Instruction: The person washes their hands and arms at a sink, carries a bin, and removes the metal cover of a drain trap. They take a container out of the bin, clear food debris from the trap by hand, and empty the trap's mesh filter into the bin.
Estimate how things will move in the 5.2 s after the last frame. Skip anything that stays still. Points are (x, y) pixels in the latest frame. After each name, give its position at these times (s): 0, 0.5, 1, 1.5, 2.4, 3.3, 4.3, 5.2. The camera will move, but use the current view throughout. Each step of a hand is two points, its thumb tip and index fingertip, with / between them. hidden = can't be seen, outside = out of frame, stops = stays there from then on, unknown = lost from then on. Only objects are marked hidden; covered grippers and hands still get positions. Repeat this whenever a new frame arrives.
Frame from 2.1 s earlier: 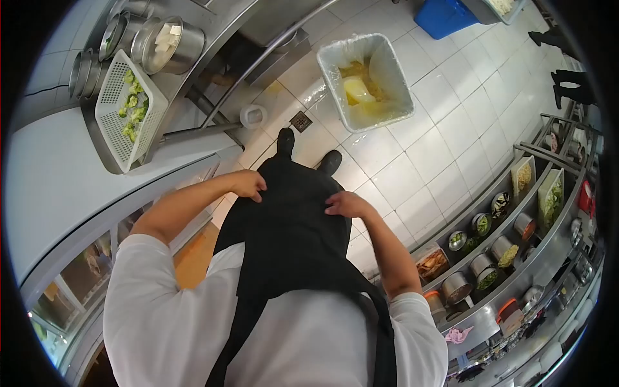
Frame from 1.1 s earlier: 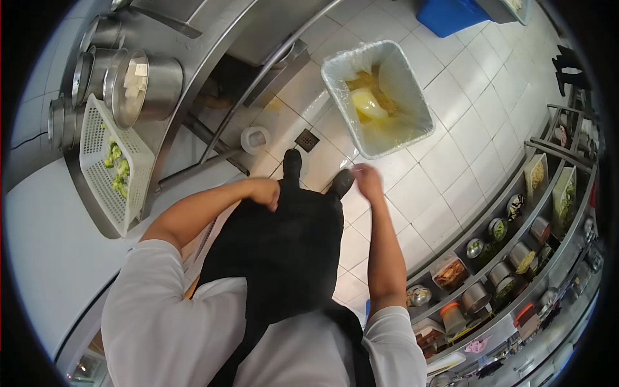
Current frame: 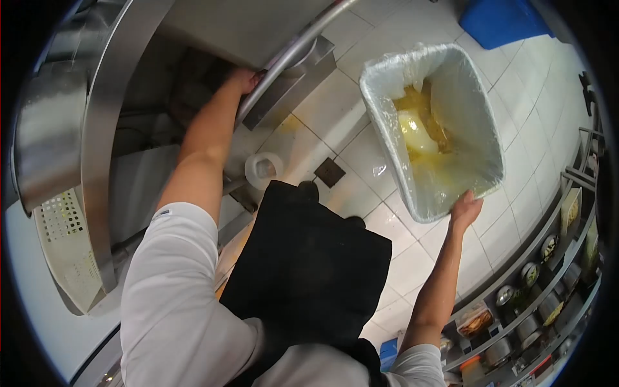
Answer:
steel bowl of pink soapy water: (301, 56) (301, 56) (297, 54) (272, 82) (234, 162) (241, 185) (296, 298) (241, 303)
left hand: (258, 61)/(261, 62) (288, 109)/(291, 107) (277, 59)/(280, 58) (264, 110)/(266, 101) (237, 185)/(238, 179) (237, 222)/(240, 209) (230, 359)/(232, 318) (190, 365)/(185, 325)
right hand: (470, 191)/(471, 192) (472, 190)/(472, 186) (472, 190)/(471, 186) (471, 189)/(468, 190) (471, 188)/(470, 188) (474, 199)/(471, 198) (435, 355)/(434, 343) (449, 341)/(447, 327)

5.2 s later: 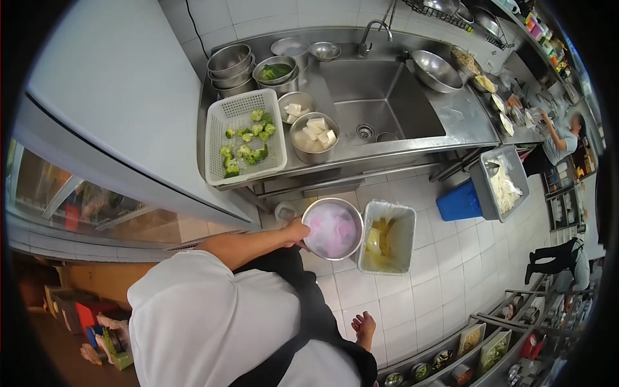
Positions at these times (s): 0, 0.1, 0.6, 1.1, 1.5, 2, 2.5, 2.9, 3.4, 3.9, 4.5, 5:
steel bowl of pink soapy water: (332, 228) (329, 229) (329, 236) (319, 223) (299, 205) (284, 191) (279, 186) (279, 188) (281, 196) (277, 193) (271, 177) (271, 168)
left hand: (309, 234)/(315, 223) (306, 235)/(313, 225) (305, 240)/(312, 232) (299, 230)/(302, 227) (287, 216)/(289, 214) (279, 201)/(280, 198) (275, 194)/(276, 193) (274, 197)/(274, 196) (277, 203)/(277, 202) (283, 202)/(275, 202) (277, 188)/(270, 187) (272, 172)/(272, 172)
right hand: (366, 313)/(364, 313) (366, 311)/(364, 312) (362, 313)/(359, 312) (379, 268)/(395, 269) (386, 265)/(397, 262) (390, 265)/(397, 262) stops

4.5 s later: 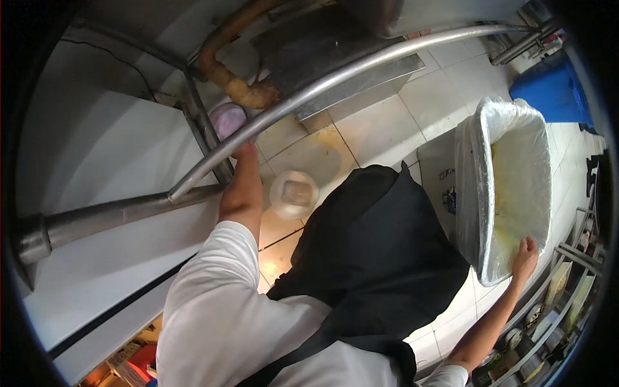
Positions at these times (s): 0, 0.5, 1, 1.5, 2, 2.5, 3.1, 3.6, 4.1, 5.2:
steel bowl of pink soapy water: (228, 122) (219, 106) (210, 94) (213, 101) stops
flat metal drain trap cover: (324, 63) (324, 63) (324, 63) (324, 63) (324, 63) (345, 71) (338, 62) (344, 71) (345, 55) (353, 93)
left hand: (251, 135)/(239, 139) (229, 112)/(233, 112) (222, 91)/(228, 85) (264, 129)/(262, 129) (278, 100)/(279, 94) (320, 125)/(307, 92) (298, 111)/(288, 92) (285, 86)/(285, 81) (301, 60)/(310, 63) (291, 113)/(294, 110)

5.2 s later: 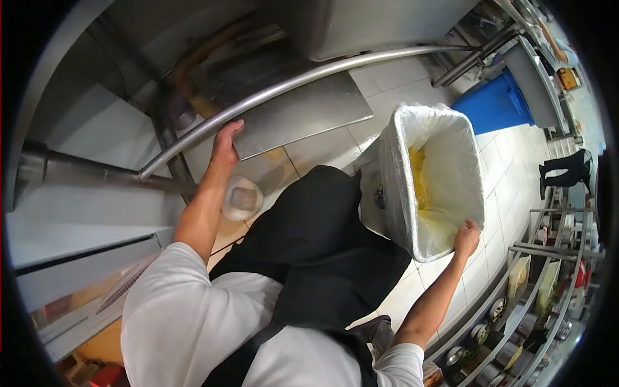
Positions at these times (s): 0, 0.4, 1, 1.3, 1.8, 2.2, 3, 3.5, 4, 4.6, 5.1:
flat metal drain trap cover: (292, 108) (278, 148) (246, 213) (235, 197) (203, 162) (181, 145) (191, 142) (204, 141) (206, 143) stops
left hand: (241, 120)/(244, 119) (224, 177)/(231, 176) (186, 240)/(198, 238) (197, 209)/(199, 208) (185, 158)/(183, 156) (176, 136)/(174, 139) (168, 130)/(160, 127) (176, 137)/(169, 141) (178, 142)/(169, 145) (180, 148)/(161, 152) (185, 154)/(162, 156)

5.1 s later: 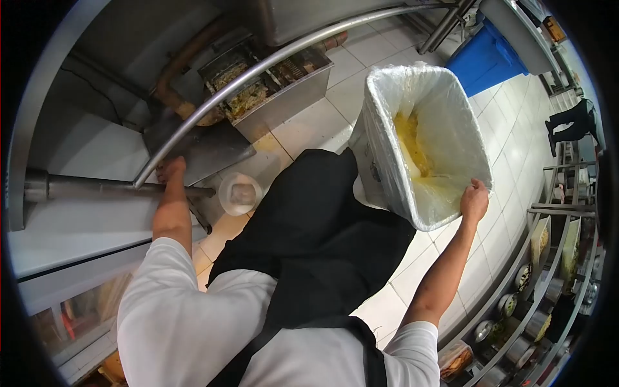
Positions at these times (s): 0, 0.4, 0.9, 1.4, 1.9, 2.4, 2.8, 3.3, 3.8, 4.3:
flat metal drain trap cover: (200, 148) (202, 148) (262, 178) stops
yellow cut plastic jug scoop: (409, 167) (409, 167) (409, 167) (409, 167) (409, 167) (407, 171) (400, 174) (414, 166) (439, 157) (437, 140)
left hand: (179, 161)/(159, 166) (194, 154)/(185, 152) (254, 131)/(255, 126) (417, 175)/(419, 170) (413, 168)/(415, 167) (422, 162)/(420, 165) (414, 170)/(412, 171) (409, 169)/(410, 165) (429, 141)/(424, 134) (431, 123)/(423, 113)
right hand: (473, 188)/(475, 180) (472, 188)/(474, 179) (475, 193)/(477, 186) (473, 201)/(474, 194) (475, 202)/(477, 193) (476, 203)/(476, 197) stops

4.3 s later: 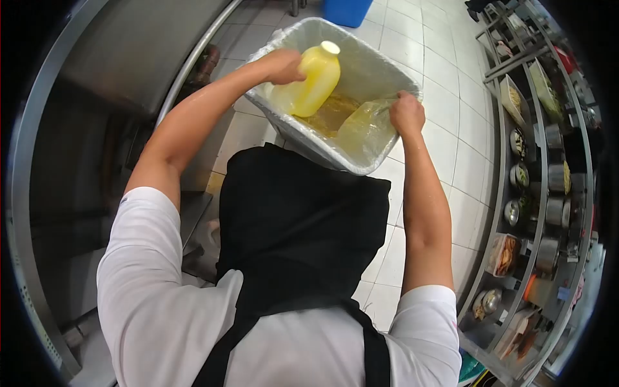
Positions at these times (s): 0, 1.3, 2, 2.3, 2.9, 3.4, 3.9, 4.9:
yellow cut plastic jug scoop: (309, 82) (296, 77) (291, 82) (291, 84) (286, 63) (225, 93) (230, 161) (225, 162)
left hand: (303, 72)/(294, 69) (292, 54)/(281, 53) (281, 55)/(268, 55) (282, 55)/(270, 57) (249, 51)/(252, 62) (196, 119)/(200, 120) (215, 176)/(219, 178) (225, 169)/(235, 175)
right hand: (402, 102)/(400, 100) (398, 102)/(396, 98) (398, 102)/(397, 98) (399, 101)/(397, 97) (397, 102)/(395, 95) (395, 101)/(393, 92) stops

